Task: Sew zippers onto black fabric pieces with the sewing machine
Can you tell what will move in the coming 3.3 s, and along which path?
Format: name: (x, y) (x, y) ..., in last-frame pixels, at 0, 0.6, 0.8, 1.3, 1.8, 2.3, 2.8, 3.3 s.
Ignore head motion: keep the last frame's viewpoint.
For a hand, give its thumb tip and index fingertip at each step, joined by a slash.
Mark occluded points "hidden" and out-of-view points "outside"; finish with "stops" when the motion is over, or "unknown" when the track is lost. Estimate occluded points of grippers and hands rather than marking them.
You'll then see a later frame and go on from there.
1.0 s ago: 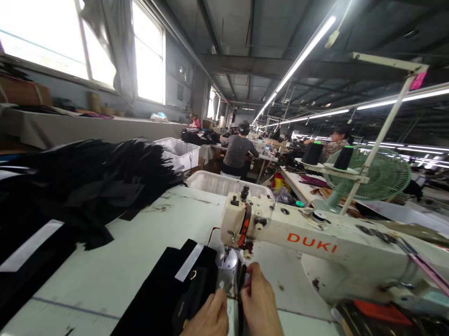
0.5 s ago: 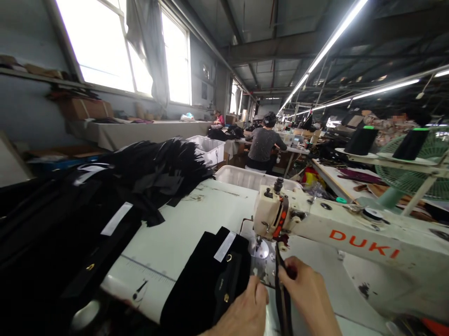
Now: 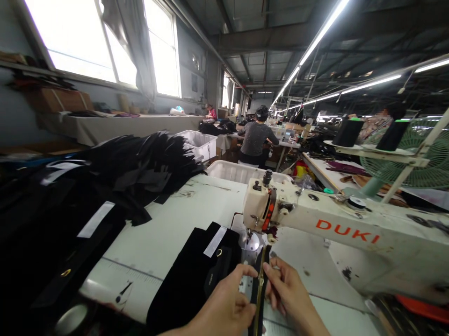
black zipper with gold teeth: (259, 297) (252, 286) (252, 282) (255, 278) (252, 277) (252, 277) (251, 272) (251, 269)
black fabric panel with white label: (198, 278) (211, 272) (213, 269) (223, 262) (222, 259) (222, 258) (221, 254) (222, 252)
left hand: (256, 314)/(256, 282) (232, 260)/(239, 250) (231, 253)/(237, 236) (238, 261)/(246, 239) (242, 282)/(254, 253) (243, 286)/(253, 254) (242, 279)/(251, 248) (242, 270)/(251, 244)
right hand: (262, 261)/(264, 277) (257, 267)/(247, 257) (255, 270)/(247, 256) (257, 270)/(249, 257) (255, 268)/(250, 259) (257, 269)/(251, 254) (256, 263)/(250, 250) (254, 258)/(251, 245)

